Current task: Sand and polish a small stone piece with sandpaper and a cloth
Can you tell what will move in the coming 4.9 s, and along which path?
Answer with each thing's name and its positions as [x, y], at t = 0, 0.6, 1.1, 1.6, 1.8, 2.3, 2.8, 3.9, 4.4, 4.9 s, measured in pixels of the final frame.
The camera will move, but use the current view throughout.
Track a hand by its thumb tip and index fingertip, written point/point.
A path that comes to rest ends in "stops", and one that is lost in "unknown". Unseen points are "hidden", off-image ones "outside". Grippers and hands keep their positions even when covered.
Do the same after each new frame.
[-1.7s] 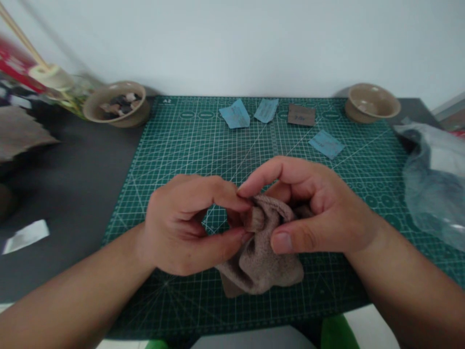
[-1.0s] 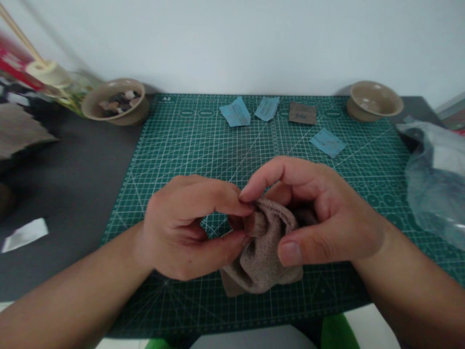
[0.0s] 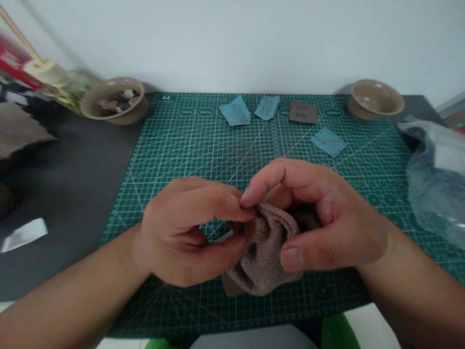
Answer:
brown polishing cloth: [264, 255] [263, 251] [274, 242] [249, 209] [243, 202] [262, 200] [256, 205] [242, 211] stops
small brown stone: [256, 230] [253, 224] [250, 205] [207, 169] [218, 156] [253, 205] hidden [248, 199] [245, 195] [247, 201]
left hand: [250, 234]/[253, 230] [250, 232]/[258, 223] [244, 214]/[247, 211] [222, 183]/[216, 171] [224, 162]/[211, 160] [250, 209]/[252, 208] [241, 227]/[240, 225] [243, 207]/[239, 205] [241, 196]/[238, 195] [7, 15]/outside
right hand: [274, 267]/[240, 206] [274, 259]/[247, 200] [291, 221]/[255, 183] [270, 184]/[259, 142] [267, 177]/[265, 143] [285, 153]/[283, 131] [273, 187]/[269, 191] [258, 199]/[263, 203] [251, 206]/[254, 200] [253, 209]/[245, 197]

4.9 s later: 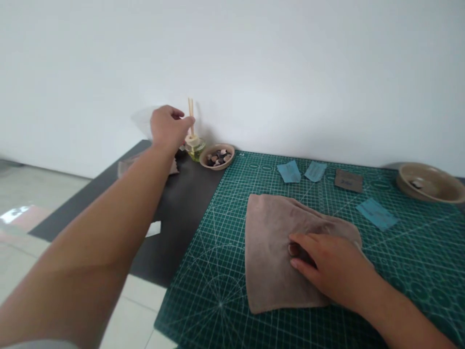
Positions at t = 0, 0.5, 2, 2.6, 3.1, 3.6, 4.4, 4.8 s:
small brown stone: [294, 249] [293, 248] [294, 249] [294, 248] [298, 250] [295, 248] [291, 245] [284, 247]
thin wooden reed stick: [192, 116] hidden [176, 113] [155, 93] [224, 138] [359, 224] [359, 227] [355, 233]
right hand: [298, 258]/[289, 243] [298, 259]/[288, 244] [297, 257]/[289, 242] [297, 257]/[292, 248] [329, 228]/[325, 222] [332, 241]/[343, 257] [326, 230]/[327, 234] [323, 236]/[327, 245]

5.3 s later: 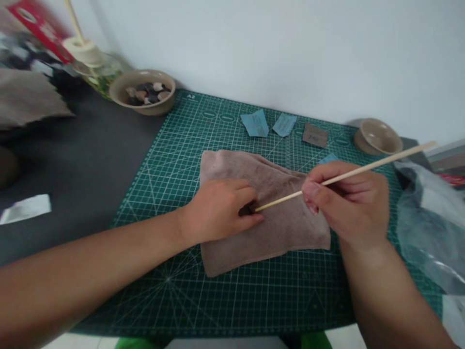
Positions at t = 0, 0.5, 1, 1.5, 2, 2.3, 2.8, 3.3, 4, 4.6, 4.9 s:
thin wooden reed stick: [338, 178] [339, 182] [326, 186] [334, 185] [332, 190] [334, 186] [337, 188] [337, 192] [343, 187] [347, 185] [346, 183]
left hand: [259, 217]/[250, 210] [254, 216]/[250, 209] [253, 215]/[248, 215] [248, 213]/[249, 211] [244, 210]/[252, 207] [244, 210]/[251, 208] [245, 209]/[252, 207] [246, 208]/[254, 206] [252, 208]/[252, 209] stops
right hand: [300, 185]/[304, 192] [298, 190]/[301, 197] [299, 195]/[301, 201] [306, 193]/[307, 198] [302, 200]/[302, 205] [301, 196]/[302, 202] [304, 196]/[304, 204] [303, 199]/[301, 207] [307, 194]/[307, 201] [310, 195]/[310, 201] [308, 192]/[308, 197]

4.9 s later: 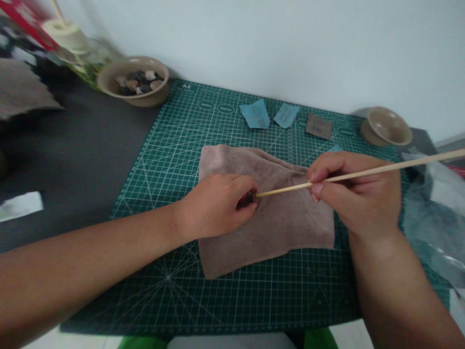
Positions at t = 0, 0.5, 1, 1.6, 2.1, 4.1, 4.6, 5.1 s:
thin wooden reed stick: [356, 174] [324, 163] [305, 165] [305, 166] [317, 157] hidden outside hidden
right hand: [313, 185]/[313, 191] [306, 170]/[310, 169] [296, 163]/[303, 167] [297, 161]/[304, 169] [314, 153]/[320, 157] unknown

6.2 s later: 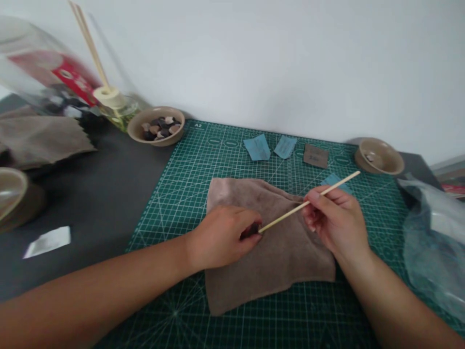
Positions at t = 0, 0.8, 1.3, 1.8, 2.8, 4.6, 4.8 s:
small brown stone: [255, 229] [256, 229] [257, 228] [257, 228] [258, 229] [266, 233] [264, 231]
thin wooden reed stick: [309, 202] [311, 201] [307, 200] [305, 199] [310, 198] [77, 54] [77, 54]
left hand: [256, 236]/[259, 232] [257, 235]/[259, 231] [257, 235]/[258, 231] [257, 235]/[260, 230] [257, 236]/[259, 230] [265, 240]/[264, 235] [262, 237]/[261, 232]
right hand: [308, 192]/[310, 200] [308, 192]/[309, 198] [305, 191]/[307, 197] [305, 190]/[306, 195] [308, 189]/[309, 195] [117, 74]/[135, 84] [276, 152]/[282, 160]

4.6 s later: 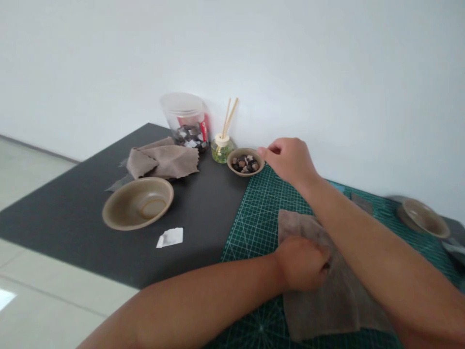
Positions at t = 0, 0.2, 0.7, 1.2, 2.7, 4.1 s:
brown polishing cloth: [331, 281] [331, 281] [331, 281] [331, 281] [323, 280] [319, 273]
small brown stone: [326, 267] [324, 264] [325, 240] [332, 234] [353, 247] hidden
left hand: [328, 272]/[322, 268] [323, 269]/[320, 265] [329, 251]/[323, 243] [340, 246]/[331, 232] [309, 270]/[322, 231] [311, 287]/[329, 233]
right hand: [265, 140]/[264, 143] [346, 199]/[344, 204] [351, 213]/[346, 212] [350, 224]/[344, 222] [360, 251]/[351, 243] [326, 264]/[323, 268]

